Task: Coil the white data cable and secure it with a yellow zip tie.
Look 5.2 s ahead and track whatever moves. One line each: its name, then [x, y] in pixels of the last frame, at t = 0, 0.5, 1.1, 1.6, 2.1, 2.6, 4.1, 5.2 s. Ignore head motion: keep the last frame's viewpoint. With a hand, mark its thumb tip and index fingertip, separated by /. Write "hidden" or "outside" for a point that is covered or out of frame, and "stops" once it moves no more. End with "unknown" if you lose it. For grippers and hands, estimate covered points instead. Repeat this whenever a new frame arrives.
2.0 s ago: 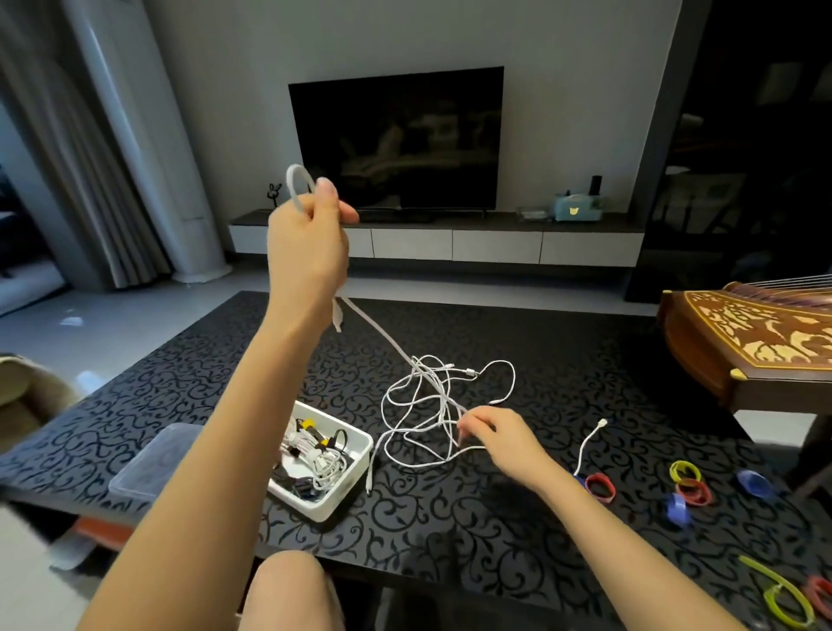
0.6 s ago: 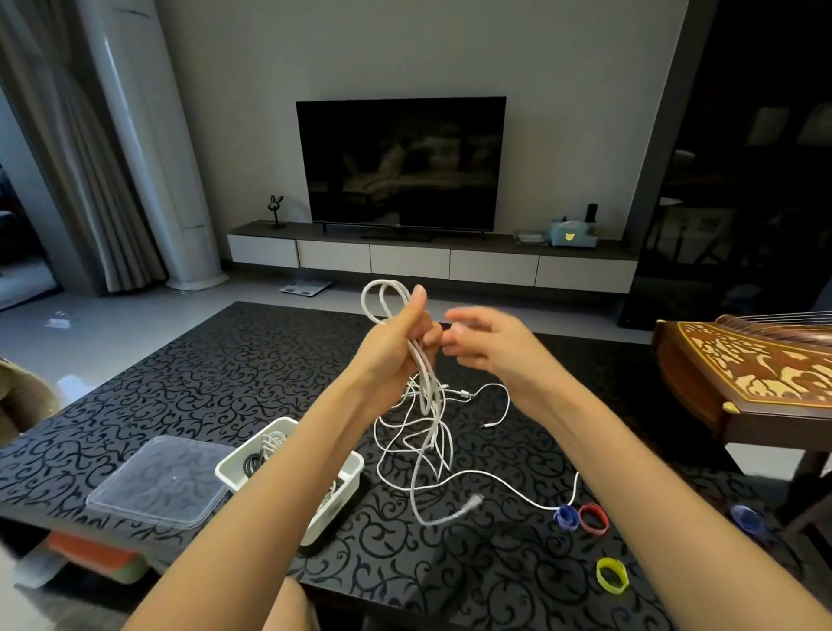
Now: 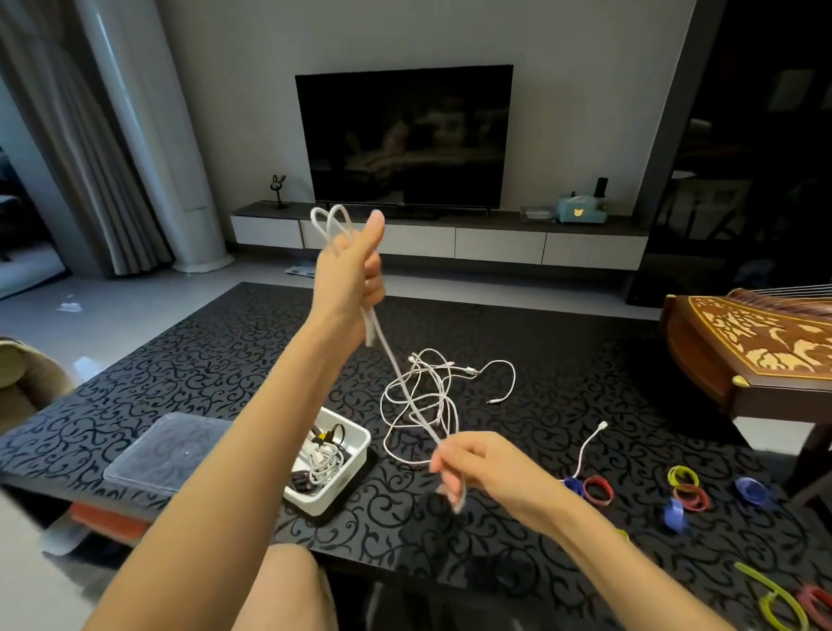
white USB data cable: [373, 319] [449, 377] [473, 407] [477, 410] [498, 434] [496, 513] [532, 530] [556, 484]
yellow cable tie: [624, 535] [624, 535] [624, 535] [624, 535] [624, 535] hidden [622, 495] [571, 484]
left hand: [379, 218]/[360, 258] [486, 306]/[482, 370] [502, 362]/[505, 407] [511, 374]/[516, 401] [541, 444]/[513, 455] [513, 475]/[517, 505] [574, 520]/[541, 511] [555, 450]/[550, 472]
right hand: [435, 448]/[430, 473] [496, 358]/[507, 372] [499, 326]/[510, 347] [504, 359]/[496, 372] [495, 402]/[512, 428] [590, 496]/[574, 505] [643, 474]/[619, 486] [559, 485]/[549, 476]

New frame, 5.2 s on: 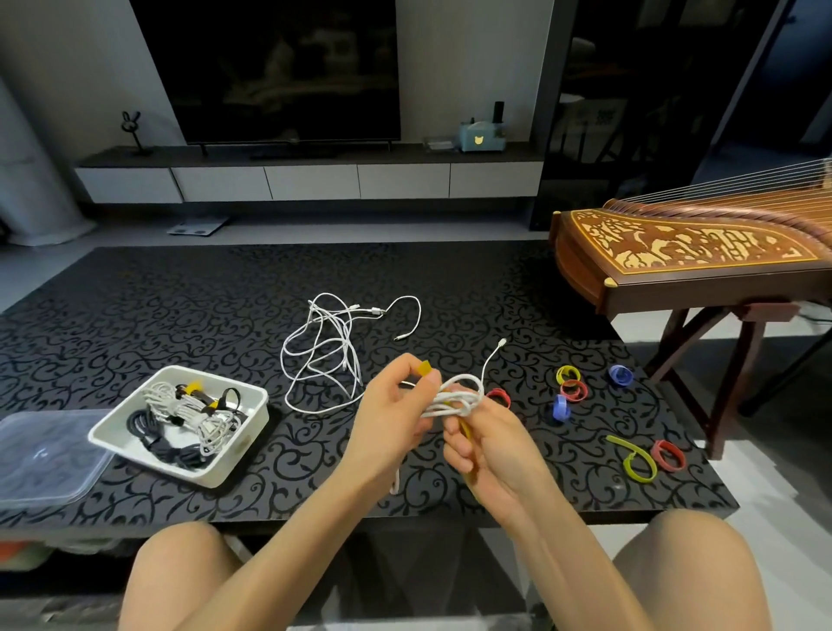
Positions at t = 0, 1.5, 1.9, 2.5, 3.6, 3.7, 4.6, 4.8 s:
white USB data cable: [439, 403] [447, 410] [439, 401] [446, 409] [458, 369] [457, 382] [440, 428] [434, 426]
yellow cable tie: [445, 401] [457, 401] [464, 389] [476, 395] [460, 372] [463, 371] [451, 375] [456, 376]
left hand: [437, 371]/[431, 393] [449, 373]/[451, 399] [438, 392]/[467, 381] [458, 355]/[471, 423] [446, 357]/[446, 367] [451, 367]/[451, 374] [457, 373]/[482, 433] [458, 376]/[478, 417]
right hand: [446, 404]/[433, 397] [457, 370]/[451, 364] [477, 354]/[472, 371] [508, 318]/[490, 330] [443, 370]/[434, 402] [452, 372]/[460, 403] [449, 377]/[464, 416] [454, 381]/[457, 418]

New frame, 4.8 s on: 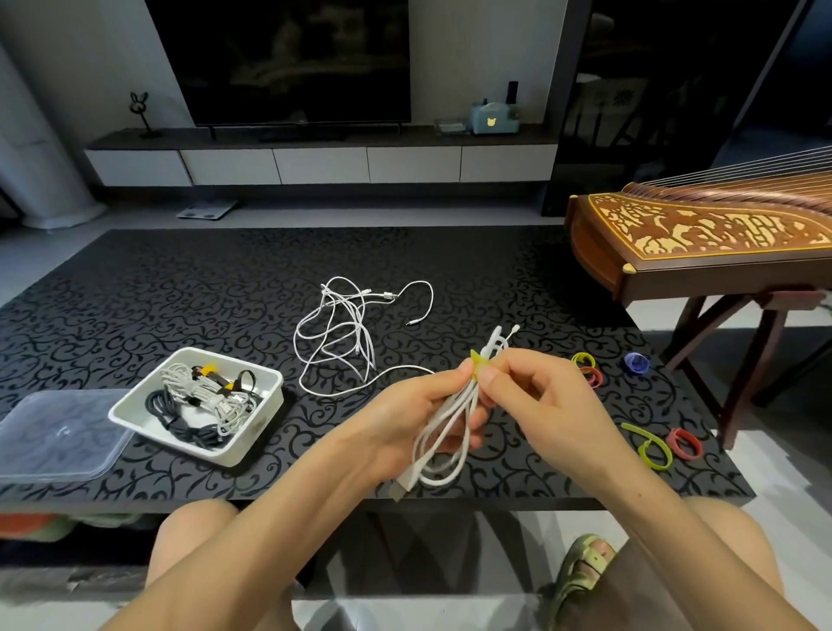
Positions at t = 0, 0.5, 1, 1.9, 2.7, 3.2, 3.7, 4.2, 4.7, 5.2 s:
white USB data cable: [455, 410] [449, 403] [503, 447] [445, 424] [501, 397] [487, 457] [424, 469] [439, 458] [493, 403] [484, 393]
yellow cable tie: [477, 360] [485, 386] [498, 419] [482, 392] [505, 404] [495, 457] [476, 460] [493, 465] [494, 434] [483, 424]
left hand: [479, 361]/[498, 401] [471, 371]/[475, 412] [508, 441]/[504, 449] [475, 393]/[487, 419] [485, 379]/[475, 388] [490, 451]/[477, 473] [467, 450]/[468, 480] [470, 425]/[476, 485] [489, 373]/[514, 399] [498, 367]/[491, 379]
right hand: [476, 365]/[478, 402] [506, 382]/[468, 401] [471, 389]/[468, 383] [496, 433]/[480, 421] [520, 445]/[510, 454] [472, 433]/[504, 466] [467, 436]/[511, 461] [482, 452]/[516, 466] [488, 421]/[481, 450] [648, 457]/[650, 464]

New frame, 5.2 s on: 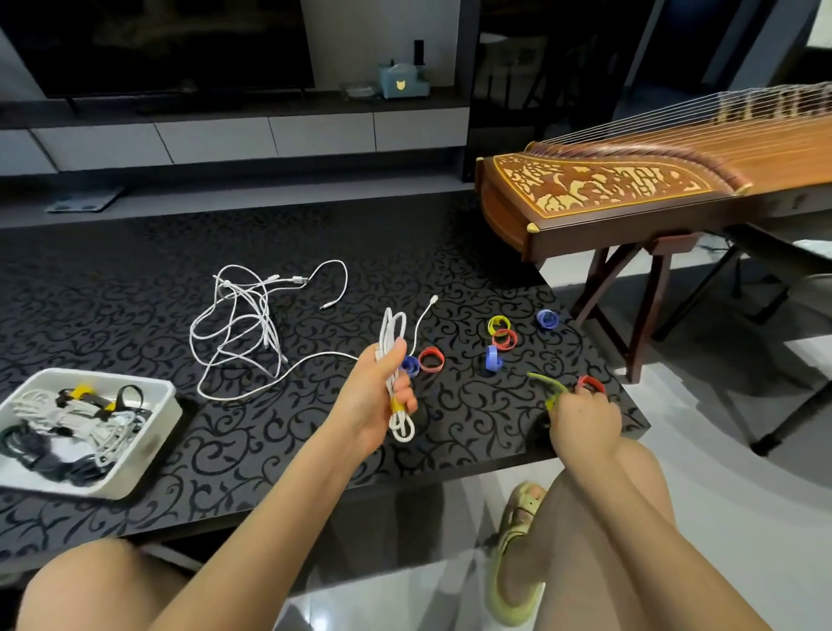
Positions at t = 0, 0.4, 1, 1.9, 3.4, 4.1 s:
white USB data cable: [394, 373] [388, 401] [396, 385] [416, 403] [404, 322] [415, 331]
yellow cable tie: [397, 406] [365, 439] [378, 440] hidden hidden hidden
yellow cable tie: [553, 390] [435, 392] [378, 377] [411, 399] [417, 331] [420, 317]
left hand: [406, 344]/[401, 358] [390, 362]/[424, 400] [387, 367]/[405, 392] [412, 367]/[410, 393] [383, 290]/[392, 318] [408, 298]/[407, 305]
right hand: [560, 409]/[563, 414] [451, 395]/[454, 403] [430, 392]/[420, 392] [432, 360]/[425, 371] [438, 324]/[430, 341] [426, 287]/[412, 287]

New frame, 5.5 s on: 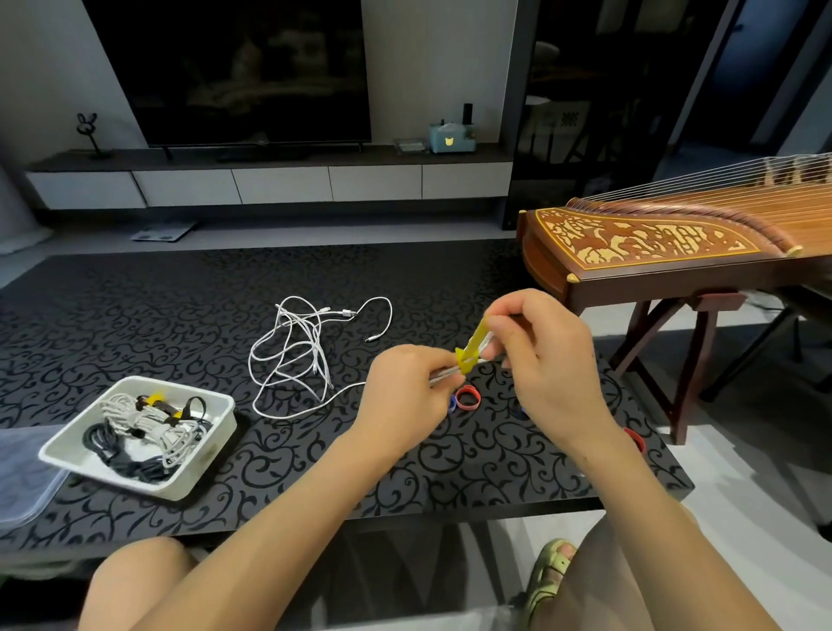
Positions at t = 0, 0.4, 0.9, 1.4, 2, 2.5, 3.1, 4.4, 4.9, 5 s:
white USB data cable: [449, 372] [454, 342] [476, 335] [490, 339] [493, 349] [465, 363] [500, 408] [451, 369] [486, 369] [486, 387]
yellow cable tie: hidden hidden hidden hidden hidden [428, 402] hidden [397, 420] stops
yellow cable tie: [469, 351] [471, 338] [476, 354] [478, 347] [481, 363] [477, 364] [490, 399] [457, 384] [476, 371] [481, 388]
left hand: [460, 372]/[463, 370] [468, 351]/[457, 340] [453, 332]/[455, 356] [468, 338]/[467, 351] [474, 355]/[481, 375] [467, 348]/[459, 373] [478, 397]/[471, 415] [440, 364]/[433, 386] [461, 360]/[459, 368] [470, 377]/[469, 389]
right hand: [497, 313]/[486, 324] [530, 323]/[515, 333] [511, 362]/[500, 370] [466, 355]/[471, 385] [475, 371]/[487, 407] [479, 378]/[466, 397] [479, 393]/[465, 347] [555, 433]/[520, 414] [454, 400]/[469, 407] [464, 403]/[484, 408]

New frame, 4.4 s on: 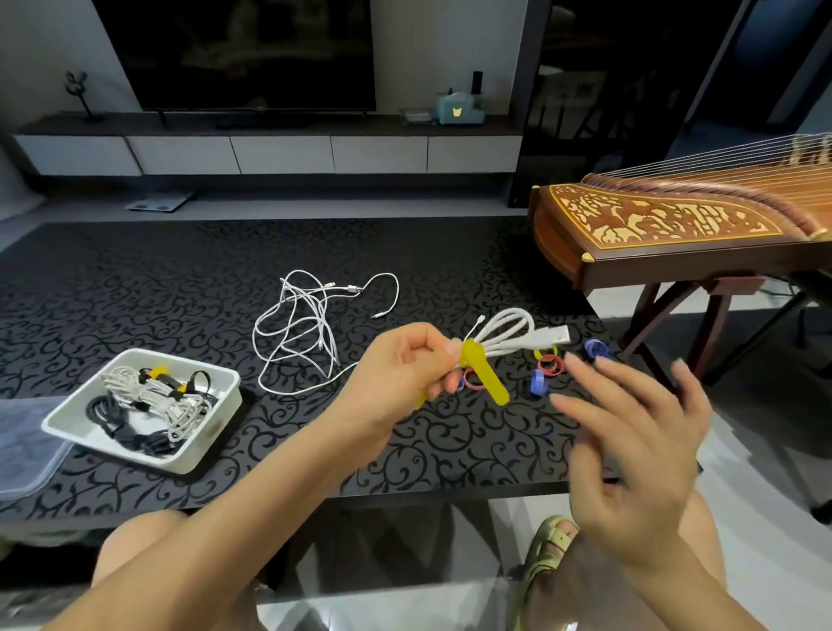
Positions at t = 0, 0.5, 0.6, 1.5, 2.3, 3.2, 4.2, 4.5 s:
white USB data cable: [474, 349] [514, 350] [515, 369] [436, 405] [170, 362] [145, 393] stops
yellow cable tie: [420, 401] [415, 405] [414, 406] [408, 413] [145, 352] [115, 392] [126, 388] [126, 388]
yellow cable tie: [480, 364] [502, 352] [509, 370] [460, 401] [184, 370] [168, 395] [169, 387] [169, 387]
left hand: [460, 343]/[454, 366] [486, 340]/[482, 348] [496, 358]/[493, 371] [455, 393]/[448, 410] [91, 381]/[103, 389] [173, 402]/[140, 398] [347, 369]/[352, 345] [327, 359]/[339, 353]
right hand: [581, 417]/[545, 397] [479, 381]/[493, 389] [492, 386]/[510, 390] [454, 417]/[480, 403] [169, 371]/[202, 366] [177, 384]/[185, 386] [445, 387]/[445, 370] [390, 368]/[388, 336]

